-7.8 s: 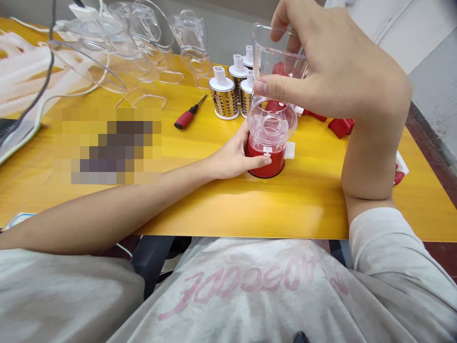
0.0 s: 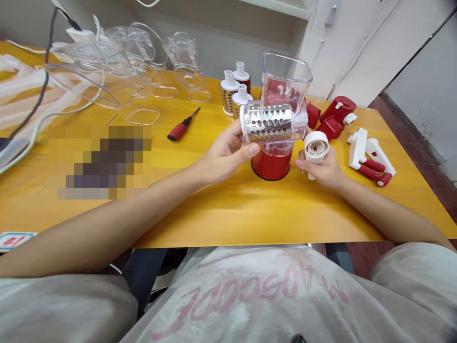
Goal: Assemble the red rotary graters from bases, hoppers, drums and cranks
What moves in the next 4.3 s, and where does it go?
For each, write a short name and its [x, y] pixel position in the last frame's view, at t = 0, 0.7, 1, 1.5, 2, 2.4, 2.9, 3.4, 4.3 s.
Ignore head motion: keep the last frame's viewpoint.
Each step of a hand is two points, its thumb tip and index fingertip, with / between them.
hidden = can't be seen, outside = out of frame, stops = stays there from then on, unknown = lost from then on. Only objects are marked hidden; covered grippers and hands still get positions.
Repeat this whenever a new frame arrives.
white crank with red grip: hidden [336, 122] [337, 131] [329, 142] [331, 151] [319, 153] [310, 153] stops
left hand: [259, 155]/[268, 131] [257, 139]/[260, 139] [256, 137]/[262, 142] [253, 135]/[257, 142] [248, 130]/[249, 141] [244, 125]/[246, 141] [247, 125]/[244, 142] [249, 131]/[249, 143] [249, 130]/[250, 141]

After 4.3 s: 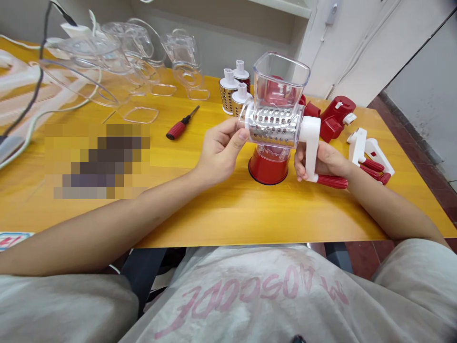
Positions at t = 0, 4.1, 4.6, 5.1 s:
clear plastic hopper: [276, 105] [267, 109] stops
left hand: [250, 130]/[250, 140] [238, 166]/[237, 107] [240, 165]/[238, 107] [242, 160]/[239, 107]

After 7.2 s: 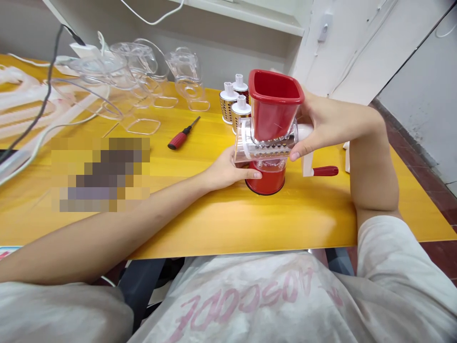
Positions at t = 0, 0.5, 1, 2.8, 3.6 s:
red grater base: [266, 177] [309, 119] [374, 99] hidden hidden
clear plastic hopper: [268, 131] [354, 64] [423, 51] [375, 94] [375, 94]
perforated steel grater drum: [268, 145] [347, 76] [416, 56] [371, 98] [371, 98]
white crank with red grip: [308, 157] [361, 122] [400, 108] [387, 106] [387, 106]
red food pusher: [274, 103] [387, 32] [451, 25] [386, 77] [386, 77]
red grater base: [331, 118] [331, 118] [331, 118] [330, 123] [301, 142]
left hand: [265, 179]/[269, 152] [263, 174]/[261, 143] [268, 177]/[267, 172] [267, 181]/[266, 180] [259, 154]/[254, 151]

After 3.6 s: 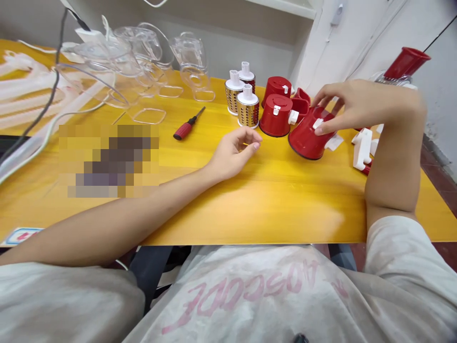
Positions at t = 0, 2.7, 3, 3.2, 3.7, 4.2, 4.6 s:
red grater base: [311, 133] [270, 165] [270, 165] [270, 165] [270, 168] [277, 172] [274, 167]
clear plastic hopper: [128, 81] [317, 76] [311, 92] [303, 103] [288, 112] [290, 119] [288, 110]
left hand: [265, 146]/[259, 144] [293, 113]/[283, 91] [287, 136]/[280, 91] [284, 151]/[282, 95] [271, 165]/[281, 138] [287, 186]/[284, 135] [275, 178]/[283, 139]

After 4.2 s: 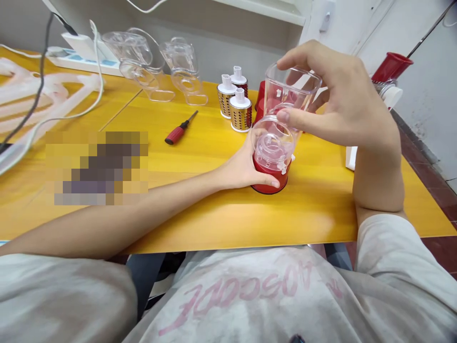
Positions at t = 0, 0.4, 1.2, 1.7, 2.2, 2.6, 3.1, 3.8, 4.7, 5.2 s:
clear plastic hopper: [282, 122] [279, 113] [271, 117] [272, 116] [275, 115] [275, 113] [277, 113] [277, 112] [277, 112] [273, 115]
left hand: [281, 188]/[277, 138] [269, 180]/[276, 141] [268, 169]/[281, 137] [274, 183]/[279, 144] [274, 182]/[276, 142] [275, 182]/[276, 142] [276, 181]/[276, 143] [279, 181]/[277, 137] [278, 177]/[277, 141] [278, 177]/[278, 145]
right hand: [279, 117]/[268, 78] [284, 122]/[261, 59] [286, 139]/[249, 65] [283, 145]/[242, 71] [270, 150]/[248, 73] [270, 141]/[255, 78] [270, 137]/[261, 75] [266, 136]/[261, 76] [267, 136]/[265, 76] [270, 150]/[253, 71]

